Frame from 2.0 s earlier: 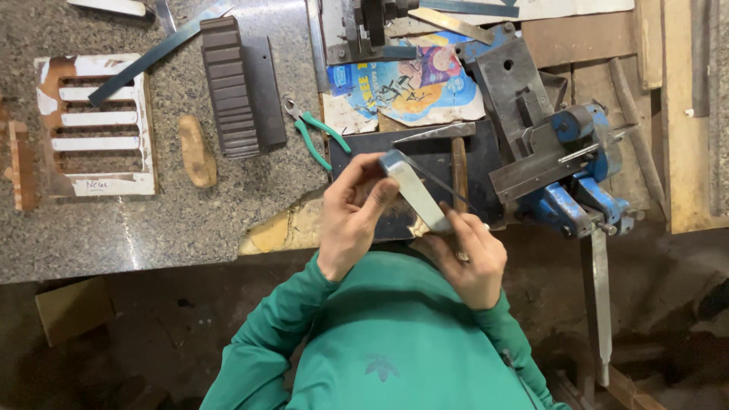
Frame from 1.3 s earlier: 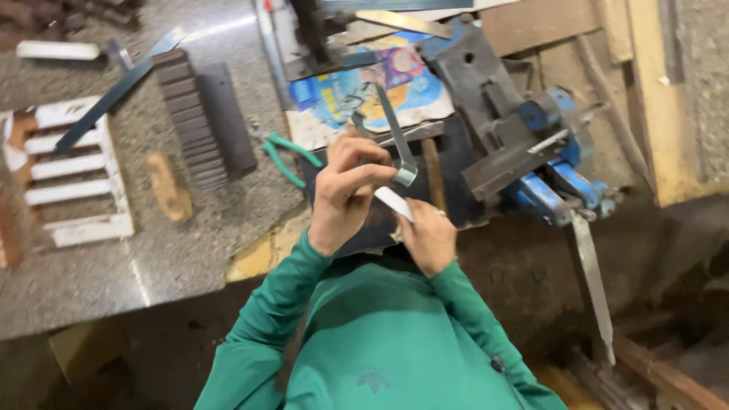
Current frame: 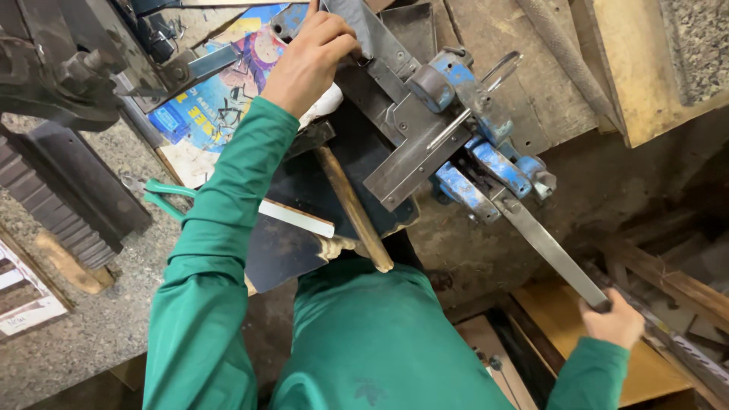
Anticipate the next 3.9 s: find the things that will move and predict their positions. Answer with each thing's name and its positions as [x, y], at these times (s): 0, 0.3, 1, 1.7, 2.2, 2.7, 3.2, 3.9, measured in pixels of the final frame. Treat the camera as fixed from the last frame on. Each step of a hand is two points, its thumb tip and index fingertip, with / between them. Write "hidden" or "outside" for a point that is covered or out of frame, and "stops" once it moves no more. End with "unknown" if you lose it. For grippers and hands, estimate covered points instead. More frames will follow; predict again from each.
bent blue steel strip: [359, 57] [353, 56] [279, 117] [105, 259] [3, 339] [44, 354] [93, 364] [154, 350]
white wooden template slat: [294, 218] [294, 218] [294, 218] [294, 218] [266, 235] [128, 335] [172, 354] [194, 342]
long steel bender lever: [552, 253] [554, 256] [552, 252] [557, 288] stops
left hand: [335, 53]/[352, 50] [336, 54]/[350, 50] [333, 52]/[346, 49] [96, 290]/[94, 272] outside outside/[29, 342] outside/[59, 371] [66, 409]/[85, 351]
right hand: [583, 298]/[599, 296] [584, 303]/[602, 302] [575, 300]/[601, 293] [353, 276]/[348, 257] [266, 281]/[261, 258] [140, 374]/[94, 372] [191, 362]/[166, 371] [245, 363]/[231, 356]

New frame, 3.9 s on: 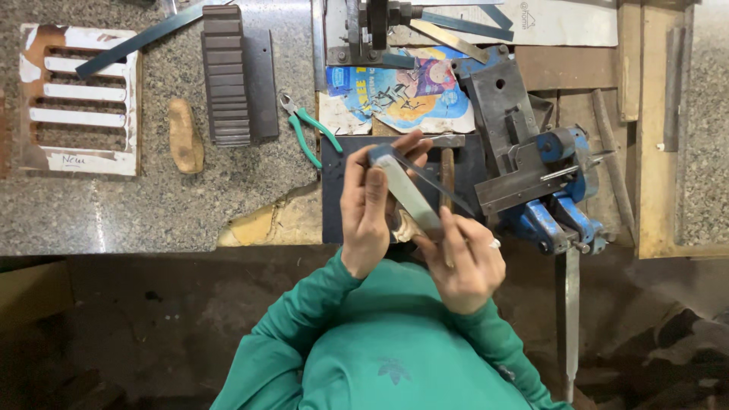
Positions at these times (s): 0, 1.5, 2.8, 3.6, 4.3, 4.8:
bent blue steel strip: [417, 173] [392, 195] [502, 221] [506, 90] stops
white wooden template slat: [408, 194] [395, 185] [396, 159] stops
long steel bender lever: [569, 319] [569, 319] [569, 319] [546, 323] [532, 312] [536, 318]
left hand: [378, 169]/[394, 145] [347, 178]/[356, 174] [480, 233]/[507, 208] [489, 105]/[510, 80] [489, 107]/[507, 82] [484, 107]/[503, 86]
right hand: [423, 231]/[447, 208] [446, 201]/[424, 192] [525, 246]/[528, 224] [574, 377]/[591, 387] [554, 356]/[567, 363] [556, 366]/[572, 368]

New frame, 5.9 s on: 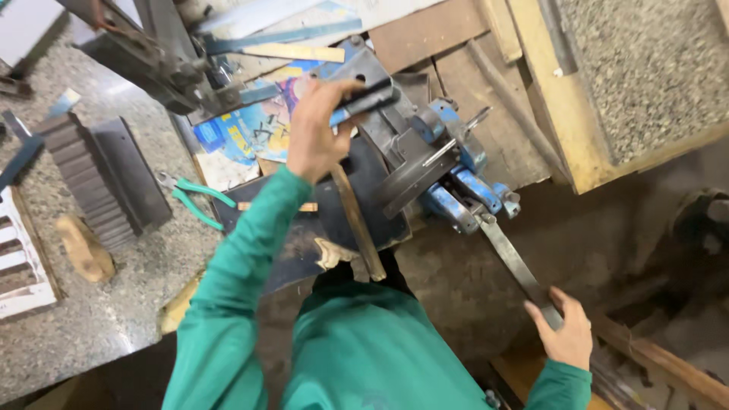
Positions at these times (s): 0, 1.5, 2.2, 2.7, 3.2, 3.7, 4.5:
bent blue steel strip: [366, 100] [193, 271] [180, 277] [222, 292] [216, 272] [242, 256] [257, 263]
white wooden template slat: [278, 206] [231, 242] [223, 288] [245, 304] [239, 283] [263, 268] [279, 278]
long steel bender lever: [519, 269] [481, 315] stops
left hand: [361, 118]/[358, 87] [141, 260]/[162, 243] [131, 304]/[163, 283] [157, 334]/[187, 312] [154, 300]/[173, 267] [156, 290]/[183, 261] [182, 292]/[206, 257]
right hand: [528, 305]/[548, 291] [251, 273]/[241, 246] [256, 301]/[240, 280] [290, 297]/[264, 280] [282, 295]/[263, 264] [319, 278]/[320, 243] [331, 286]/[333, 251]

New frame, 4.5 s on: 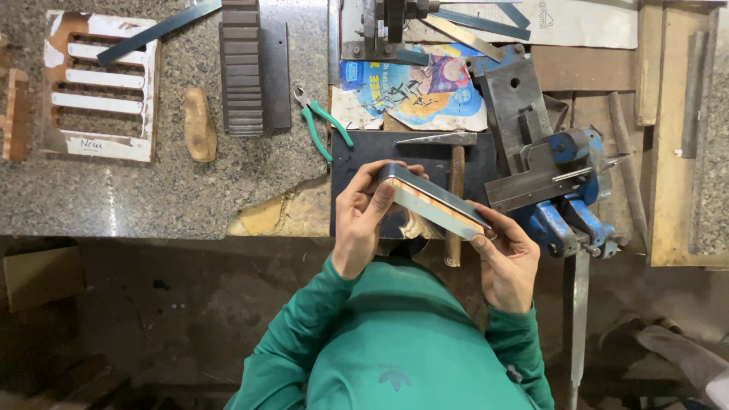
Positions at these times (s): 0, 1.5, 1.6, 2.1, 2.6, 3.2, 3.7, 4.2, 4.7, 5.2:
bent blue steel strip: [431, 189] [428, 186] [427, 188] [420, 179] [422, 176] [235, 123] [223, 77] [229, 74] [222, 78] [227, 84]
white wooden template slat: [435, 211] [433, 205] [432, 205] [422, 192] [424, 193] [252, 131] hidden hidden hidden hidden
wooden-handled hammer: [457, 182] [457, 182] [457, 182] [457, 182] [457, 182] [449, 181] [439, 172] [267, 81] [238, 49] [231, 44]
left hand: [388, 182]/[401, 163] [404, 190]/[398, 155] [404, 190]/[398, 156] [390, 178]/[382, 147] [386, 174]/[380, 145] [248, 133]/[229, 106] [231, 90]/[225, 66] [225, 95]/[220, 61] [221, 97]/[213, 64] [225, 102]/[218, 69]
right hand: [473, 236]/[482, 207] [466, 236]/[474, 207] [469, 231]/[473, 209] [461, 235]/[475, 200] [459, 234]/[475, 209] [433, 209]/[458, 177] [432, 198]/[437, 176] [291, 112]/[264, 61] [263, 74]/[214, 27] [260, 74]/[210, 28]

